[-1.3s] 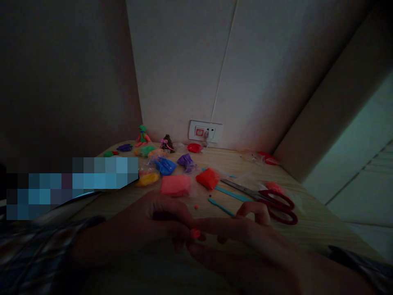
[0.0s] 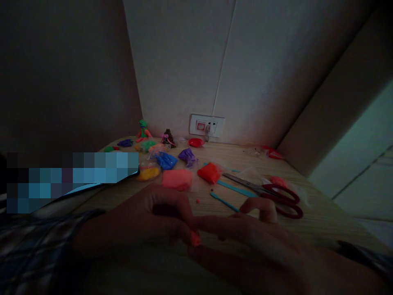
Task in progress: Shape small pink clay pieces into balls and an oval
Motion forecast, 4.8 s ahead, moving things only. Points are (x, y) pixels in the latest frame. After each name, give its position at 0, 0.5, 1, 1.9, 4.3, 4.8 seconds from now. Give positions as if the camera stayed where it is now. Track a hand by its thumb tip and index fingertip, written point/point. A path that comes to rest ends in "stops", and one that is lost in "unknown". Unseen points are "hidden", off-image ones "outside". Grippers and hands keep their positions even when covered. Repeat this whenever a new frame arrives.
small pink clay piece: (195, 238) (197, 240) (196, 245) (196, 248) (197, 241) (199, 246)
left hand: (195, 241)/(181, 242) (197, 236)/(183, 240) (205, 247)/(179, 244) (199, 245)/(181, 242) (210, 239)/(180, 235) (205, 245)/(182, 240)
right hand: (212, 273)/(179, 234) (208, 272)/(175, 234) (216, 280)/(180, 249) (204, 277)/(174, 236) (214, 270)/(175, 254) (221, 267)/(177, 254)

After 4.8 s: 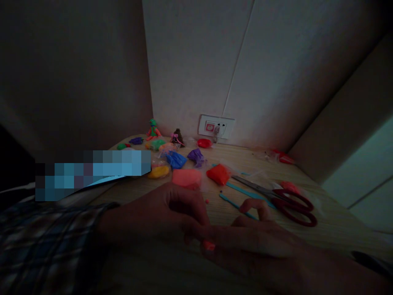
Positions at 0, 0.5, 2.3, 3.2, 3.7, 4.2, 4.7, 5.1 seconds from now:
small pink clay piece: (209, 245) (208, 242) hidden (224, 232) (226, 241) (215, 204) (201, 195) (199, 196)
right hand: (230, 268)/(187, 251) (206, 248)/(182, 225) (233, 226)/(223, 222) (198, 236)/(198, 221) (219, 226)/(220, 237) (223, 216)/(218, 205) (211, 223)/(209, 200) (200, 215)/(202, 196)

